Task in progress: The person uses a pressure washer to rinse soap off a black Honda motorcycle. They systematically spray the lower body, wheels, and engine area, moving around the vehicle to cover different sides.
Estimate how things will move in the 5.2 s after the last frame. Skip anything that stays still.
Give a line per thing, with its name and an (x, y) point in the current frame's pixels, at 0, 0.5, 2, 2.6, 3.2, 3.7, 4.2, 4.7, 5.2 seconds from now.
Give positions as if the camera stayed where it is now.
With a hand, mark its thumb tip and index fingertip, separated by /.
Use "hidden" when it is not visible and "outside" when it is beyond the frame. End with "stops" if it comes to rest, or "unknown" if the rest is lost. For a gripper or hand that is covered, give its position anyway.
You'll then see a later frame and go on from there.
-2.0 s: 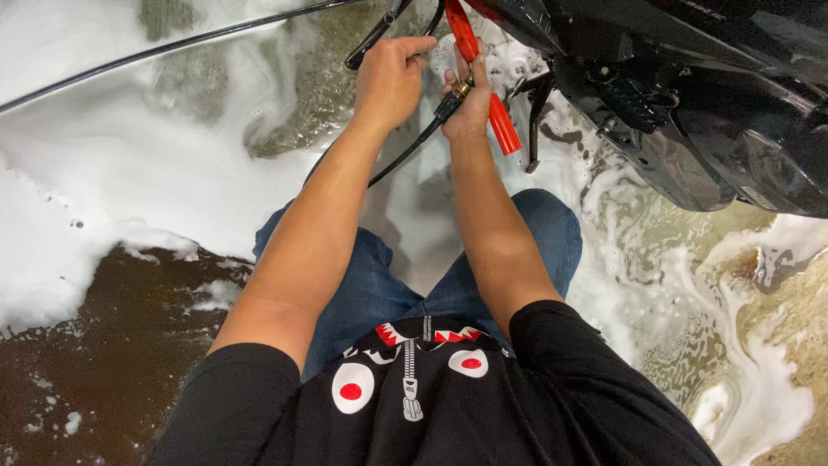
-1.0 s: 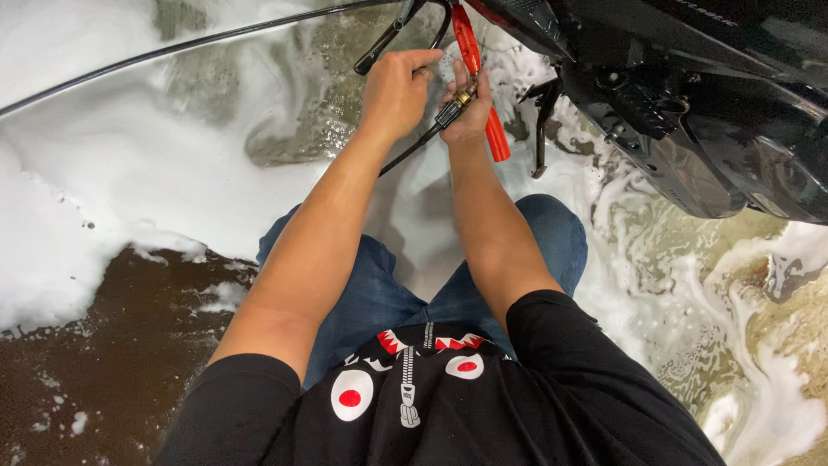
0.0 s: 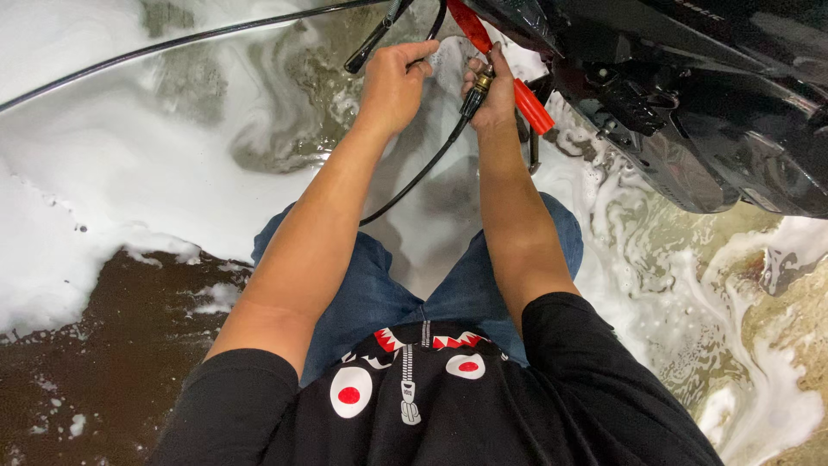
red pressure washer spray gun: (502, 67) (475, 87) (441, 83) (440, 82) (458, 92) (462, 89) (462, 89) (479, 84) (494, 75)
black pressure washer hose: (391, 205) (388, 168) (208, 151) (212, 156) (243, 181) (261, 188) (264, 188) (291, 185) (376, 205)
left hand: (423, 65)/(433, 42) (418, 68)/(428, 49) (406, 72)/(421, 55) (403, 66)/(418, 49) (403, 71)/(418, 52) (402, 67)/(417, 54) (402, 72)/(419, 55) (407, 65)/(422, 47) (414, 66)/(427, 47)
right hand: (498, 44)/(484, 52) (478, 67)/(462, 73) (447, 75)/(420, 71) (447, 75)/(419, 64) (465, 77)/(432, 81) (468, 71)/(435, 79) (468, 71)/(437, 81) (478, 61)/(451, 80) (490, 50)/(465, 76)

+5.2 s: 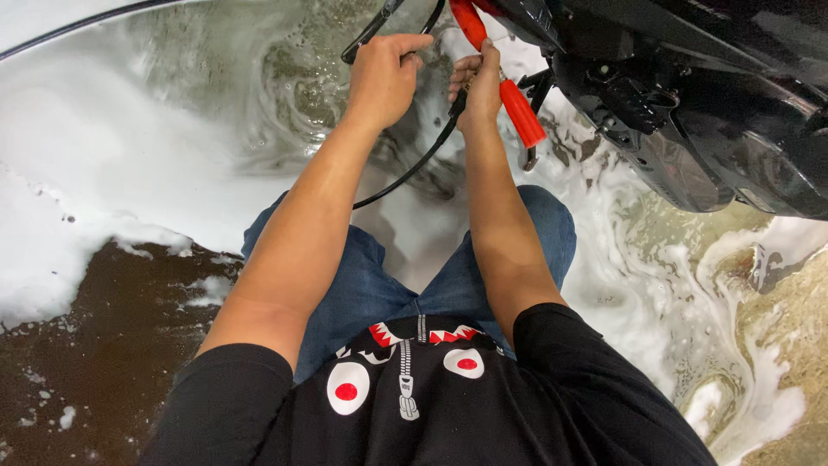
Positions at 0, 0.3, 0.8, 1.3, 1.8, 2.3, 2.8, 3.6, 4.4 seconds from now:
red pressure washer spray gun: (494, 67) (503, 60) (505, 52) (491, 94) (547, 115) (551, 113) (547, 106) (549, 93) (488, 121)
black pressure washer hose: (373, 198) (375, 210) (382, 218) (382, 198) (415, 218) (418, 222) (411, 224) (406, 226) (399, 212)
left hand: (413, 56)/(427, 36) (415, 59)/(427, 37) (416, 62)/(429, 41) (425, 73)/(436, 52) (464, 82)/(472, 59) (476, 91)/(480, 73) (469, 89)/(472, 66) (460, 86)/(464, 64) (432, 86)/(447, 71)
right hand: (490, 41)/(464, 67) (493, 34)/(470, 63) (490, 27)/(470, 58) (494, 75)/(467, 95) (554, 93)/(518, 111) (554, 90)/(523, 108) (550, 84)/(518, 102) (548, 67)/(514, 87) (489, 102)/(462, 117)

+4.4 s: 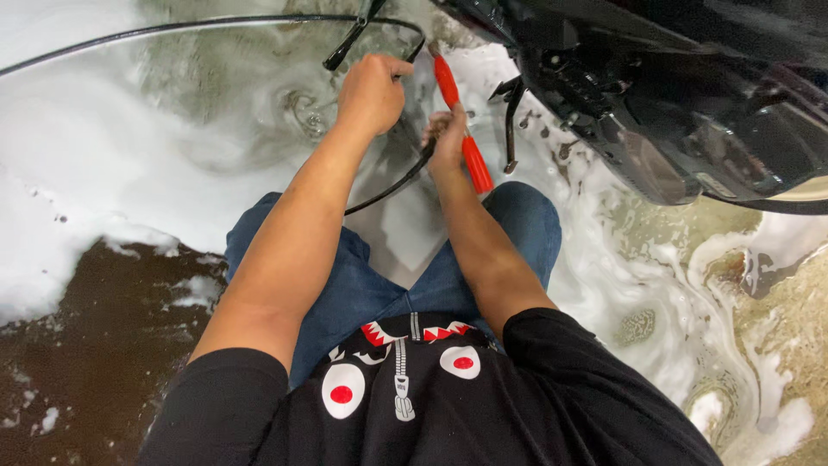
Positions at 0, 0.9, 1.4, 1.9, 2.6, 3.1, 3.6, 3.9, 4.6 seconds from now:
red pressure washer spray gun: (459, 122) (409, 98) (394, 81) (381, 72) (374, 65) (432, 108) (434, 81) stops
black pressure washer hose: (367, 203) (345, 208) (330, 182) (329, 180) (332, 187) (332, 188) (332, 170) (246, 161) (246, 163)
left hand: (394, 81)/(409, 68) (318, 61)/(330, 44) (317, 70)/(330, 50) (323, 53)/(336, 44) (331, 51)/(345, 39) (342, 55)/(358, 42) (351, 53)/(364, 36) (348, 57)/(363, 40) (349, 60)/(364, 41)
right hand: (460, 104)/(435, 118) (402, 78)/(392, 83) (387, 57)/(379, 73) (370, 51)/(371, 61) (362, 50)/(372, 53) (431, 93)/(410, 109) (432, 57)/(409, 77) (431, 54)/(406, 70) (432, 54)/(406, 71)

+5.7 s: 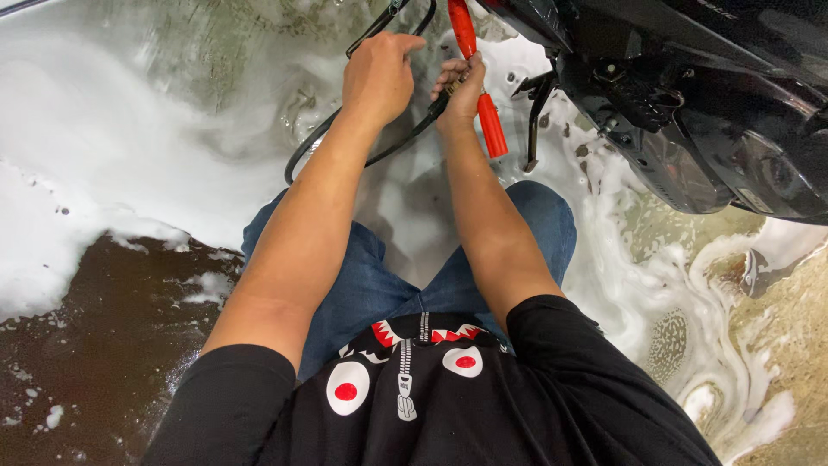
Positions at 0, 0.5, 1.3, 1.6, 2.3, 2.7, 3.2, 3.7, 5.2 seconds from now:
red pressure washer spray gun: (477, 78) (476, 78) (460, 71) (467, 71) (481, 74) (482, 62) (489, 64) (498, 66) (503, 65)
black pressure washer hose: (288, 173) (297, 175) (304, 170) (305, 167) (285, 165) (296, 164) (306, 167) (387, 177) (388, 179)
left hand: (402, 60)/(419, 40) (410, 65)/(426, 46) (415, 73)/(429, 51) (416, 70)/(428, 49) (410, 71)/(431, 45) (414, 62)/(433, 39) (415, 59)/(436, 41) (420, 61)/(438, 41) (423, 62)/(440, 45)
right hand: (481, 53)/(450, 67) (482, 57)/(450, 68) (463, 61)/(430, 68) (471, 59)/(437, 69) (497, 51)/(452, 68) (486, 35)/(453, 58) (492, 36)/(460, 63) (501, 38)/(470, 65) (505, 38)/(472, 63)

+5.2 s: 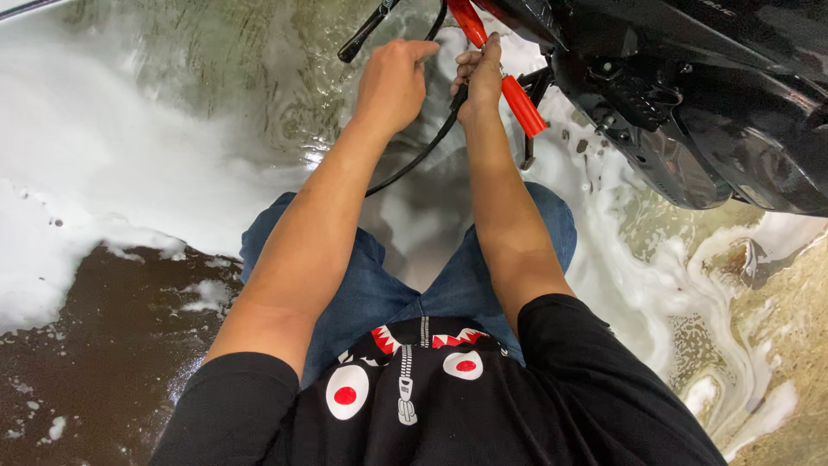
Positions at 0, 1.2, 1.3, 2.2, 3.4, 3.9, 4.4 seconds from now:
red pressure washer spray gun: (497, 65) (432, 58) (444, 74) (515, 165) (459, 182) (520, 147) (496, 174)
black pressure washer hose: (383, 185) (279, 168) (286, 178) (447, 248) (402, 242) (413, 271) (416, 284)
left hand: (415, 65)/(432, 47) (395, 60)/(412, 42) (399, 63)/(415, 47) (485, 86)/(499, 65) (404, 62)/(408, 40) (404, 76)/(410, 71) (403, 175)/(404, 176)
right hand: (498, 36)/(465, 63) (429, 30)/(419, 47) (440, 49)/(441, 48) (514, 146)/(535, 137) (439, 170)/(494, 123) (501, 128)/(517, 83) (481, 162)/(491, 121)

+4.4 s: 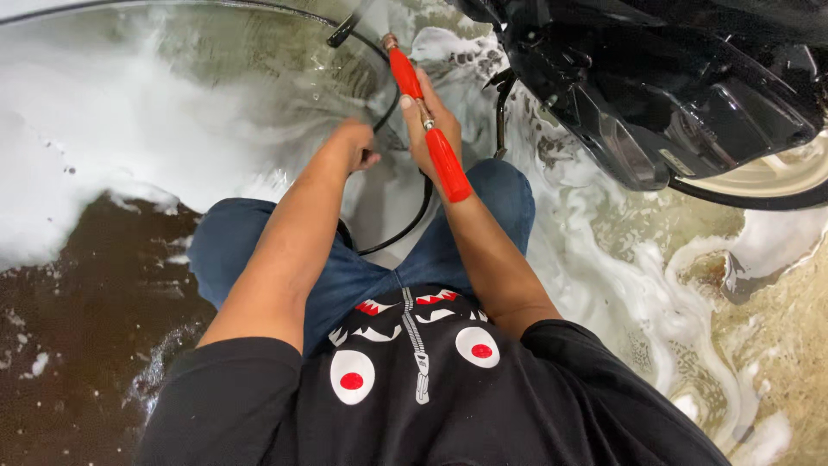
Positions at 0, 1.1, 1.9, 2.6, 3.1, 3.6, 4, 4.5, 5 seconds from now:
red pressure washer spray gun: (424, 115) (465, 158) (433, 147) (372, 86) outside outside outside outside outside
black pressure washer hose: (378, 247) (309, 213) (300, 250) (286, 143) (100, 89) (25, 40) outside outside outside
left hand: (370, 144)/(371, 145) (307, 66)/(299, 38) (273, 93)/(275, 58) outside outside outside outside outside outside
right hand: (406, 99)/(421, 69) (457, 147)/(468, 97) (414, 131)/(425, 94) (344, 63)/(353, 14) outside outside outside outside outside

